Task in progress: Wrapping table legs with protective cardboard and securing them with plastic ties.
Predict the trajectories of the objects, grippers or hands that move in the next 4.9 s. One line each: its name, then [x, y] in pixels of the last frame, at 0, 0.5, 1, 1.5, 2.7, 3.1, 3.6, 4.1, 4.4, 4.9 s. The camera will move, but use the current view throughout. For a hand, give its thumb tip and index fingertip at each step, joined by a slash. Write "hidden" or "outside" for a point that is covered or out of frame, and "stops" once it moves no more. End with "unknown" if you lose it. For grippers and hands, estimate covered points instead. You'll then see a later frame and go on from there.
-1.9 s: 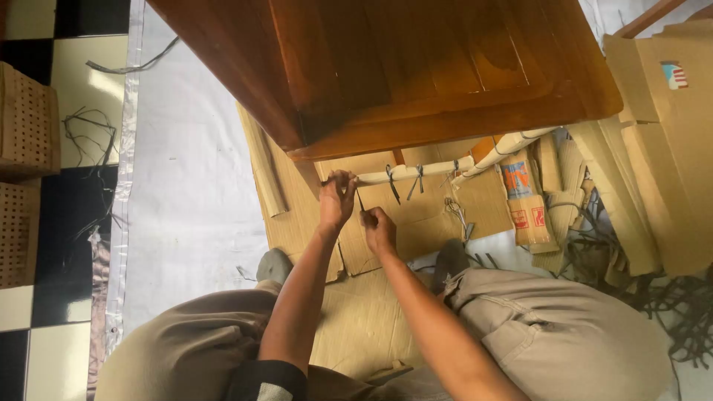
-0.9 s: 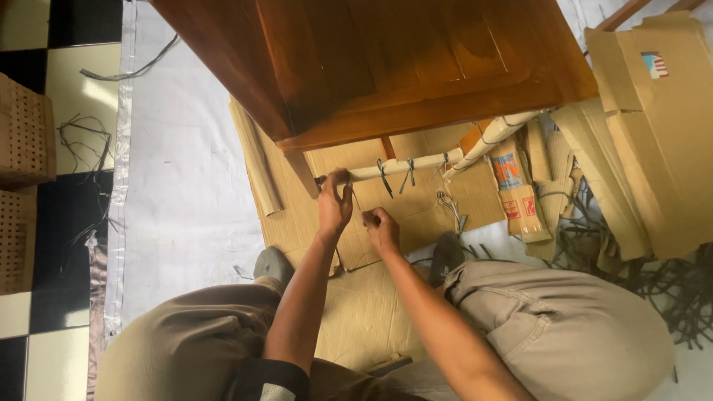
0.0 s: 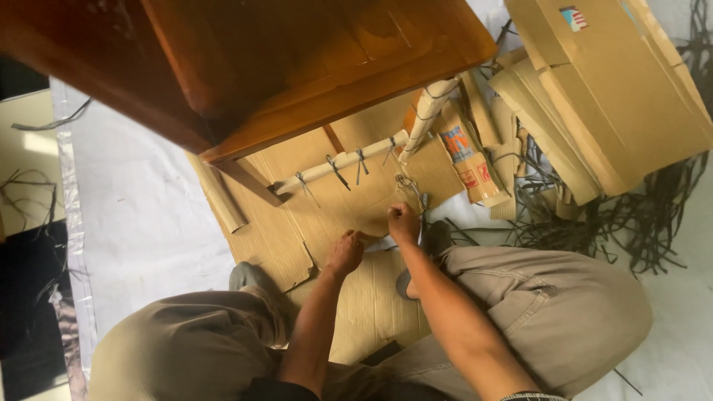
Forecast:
cardboard strip with red and blue print: [468, 158] [468, 158] [474, 151] [426, 158] [266, 221] [232, 204] [221, 207] [221, 197] [224, 194] [216, 196]
left hand: [361, 245]/[366, 239] [362, 243]/[365, 239] [367, 243]/[369, 238] [359, 234]/[360, 232] [256, 212]/[282, 224] [225, 201]/[240, 192] [227, 176]/[242, 173] [263, 183]/[237, 160] [268, 179]/[244, 162] [259, 178]/[237, 162]
right hand: [390, 209]/[392, 209] [449, 191]/[456, 187] [458, 203]/[462, 199] [389, 198]/[406, 189] [298, 247]/[301, 224] [274, 224]/[281, 210] [246, 195]/[262, 171] [231, 190]/[255, 165] [226, 184]/[263, 165] [253, 174]/[248, 164]

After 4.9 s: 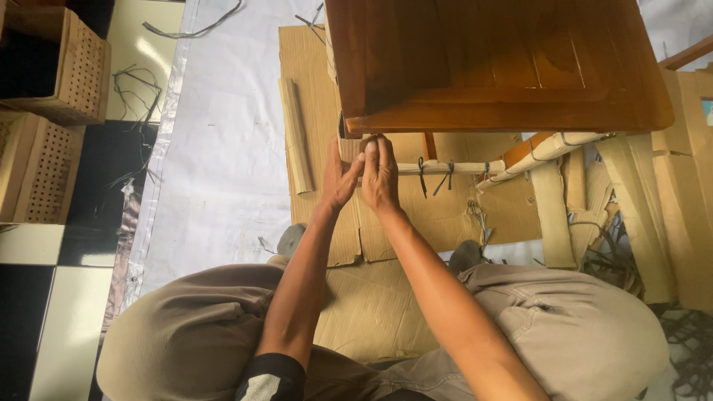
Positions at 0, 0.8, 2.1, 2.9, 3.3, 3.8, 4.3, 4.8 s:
varnished wooden table: [490, 62] [490, 62] [494, 47] [507, 39] [507, 38] [497, 89] stops
cardboard strip with red and blue print: [352, 154] [351, 149] [361, 147] [399, 150] [407, 160] [396, 177] stops
rolled cardboard strip with green mark: [295, 135] [295, 135] [295, 135] [295, 135] [295, 135] [295, 135] [295, 135] [320, 171]
large flat cardboard sheet: [410, 150] [410, 150] [403, 140] [412, 128] [412, 135] [406, 158] stops
left hand: [367, 152]/[349, 130] [372, 156]/[360, 137] [378, 147]/[368, 126] [419, 146]/[397, 132] [430, 155]/[405, 146] [421, 190]/[377, 148] [359, 222]/[350, 202] [341, 216]/[342, 214]
right hand: [371, 145]/[366, 135] [352, 157]/[354, 143] [549, 89]/[572, 100] [595, 66]/[588, 57] [605, 64]/[594, 56] [506, 162]/[492, 162] [401, 238]/[404, 233] [399, 237]/[400, 237]

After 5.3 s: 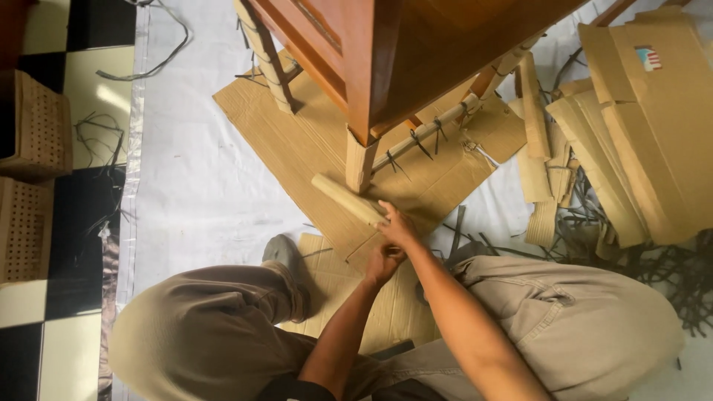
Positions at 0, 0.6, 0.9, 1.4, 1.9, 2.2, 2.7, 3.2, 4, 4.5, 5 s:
rolled cardboard strip with green mark: [351, 202] [457, 195] [523, 152] [528, 171] stops
wide black plastic tie: [458, 228] [458, 228] [458, 228] [458, 228] [438, 236] [422, 246] [402, 295] [396, 288] stops
thin black plastic tie: hidden hidden [508, 252] [508, 252] [508, 252] [508, 252] [503, 246] [491, 226] [424, 208] [423, 166] [348, 126]
left hand: [412, 253]/[406, 248] [414, 257]/[416, 255] [419, 260]/[422, 257] [420, 262]/[422, 258] [428, 246]/[424, 249] [418, 246]/[422, 239] [403, 283]/[402, 283] [429, 248]/[432, 243] [404, 199]/[408, 203] [334, 152]/[335, 144] [341, 112]/[342, 109]
right hand: [376, 226]/[379, 201] [475, 211]/[467, 201] [530, 191]/[533, 183] [461, 255]/[458, 255] [433, 234]/[431, 233] [425, 251]/[424, 248] [482, 246]/[479, 244] [473, 224]/[479, 222] [416, 208]/[417, 213] [419, 142]/[418, 149] [384, 138]/[382, 141]

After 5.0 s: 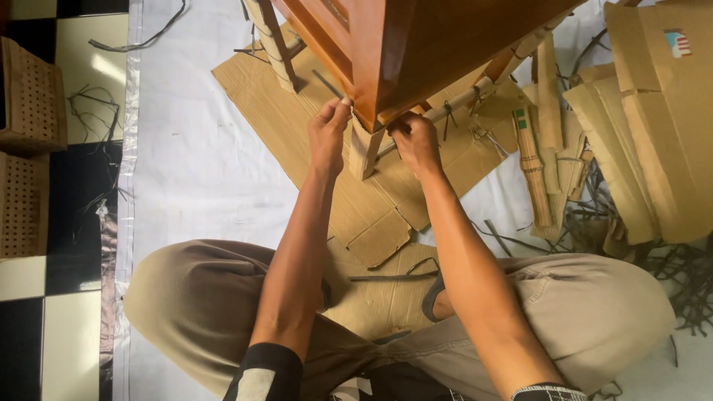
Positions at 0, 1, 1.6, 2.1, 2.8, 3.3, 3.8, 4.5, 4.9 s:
thin black plastic tie: [356, 111] [371, 162] [369, 165] [368, 162] [369, 161] [365, 163] [370, 162] stops
left hand: [347, 99]/[348, 97] [375, 157]/[370, 158] [377, 176]/[374, 170] [350, 164]/[362, 159] [351, 154]/[366, 166] [366, 158]/[361, 155] [371, 155]/[367, 153] [379, 157]/[373, 157] [376, 162]/[377, 166]
right hand: [391, 128]/[389, 131] [375, 164]/[372, 164] [375, 158]/[373, 162] [369, 161]/[372, 159] [369, 160]/[372, 159] [372, 170]/[372, 164] [392, 188]/[389, 184] [381, 167]/[382, 157] [383, 165]/[371, 155]

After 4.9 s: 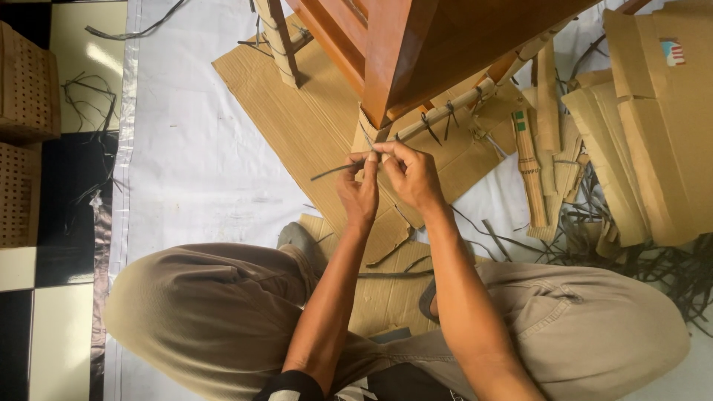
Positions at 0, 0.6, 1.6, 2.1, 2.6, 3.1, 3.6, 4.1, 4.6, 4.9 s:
thin black plastic tie: [372, 151] [367, 153] [371, 144] [367, 143] [371, 149] [372, 136] [373, 137] [376, 138] [379, 152] [376, 152]
left hand: [375, 154]/[377, 158] [364, 144]/[364, 145] [361, 142]/[369, 146] [364, 146]/[369, 146] [371, 156]/[362, 161] [350, 129]/[348, 142] [354, 117]/[348, 133] [343, 129]/[339, 136] [374, 150]/[373, 149] [380, 151]/[377, 148]
right hand: [383, 158]/[371, 147] [373, 158]/[374, 159] [373, 153]/[374, 156] [374, 149]/[370, 146] [379, 149]/[374, 148] [393, 139]/[395, 139] [390, 145]/[388, 154] [393, 155]/[393, 157] [383, 158]/[383, 155] [382, 159]/[381, 159]

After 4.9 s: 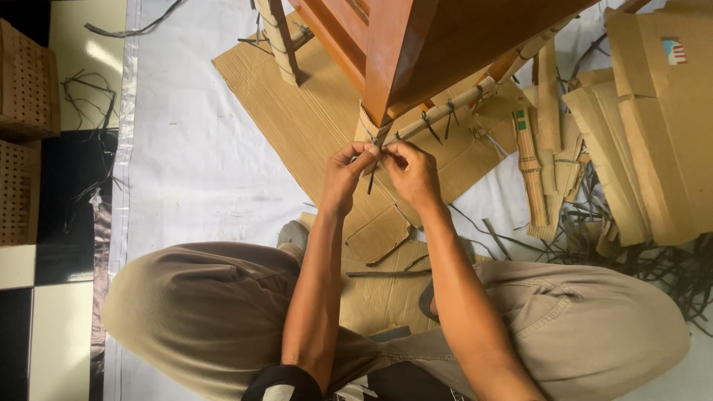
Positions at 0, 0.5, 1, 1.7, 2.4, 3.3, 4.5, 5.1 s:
left hand: [381, 150]/[378, 147] [383, 159]/[380, 154] [379, 162]/[381, 155] [366, 151]/[366, 156] [367, 140]/[368, 151] [368, 145]/[369, 152] [368, 153]/[365, 151] [367, 150]/[364, 156]
right hand: [382, 158]/[381, 157] [394, 152]/[391, 150] [376, 150]/[380, 148] [378, 151]/[370, 147] [372, 153]/[372, 150] [375, 150]/[379, 147] [382, 152]/[381, 148] [393, 132]/[399, 135]

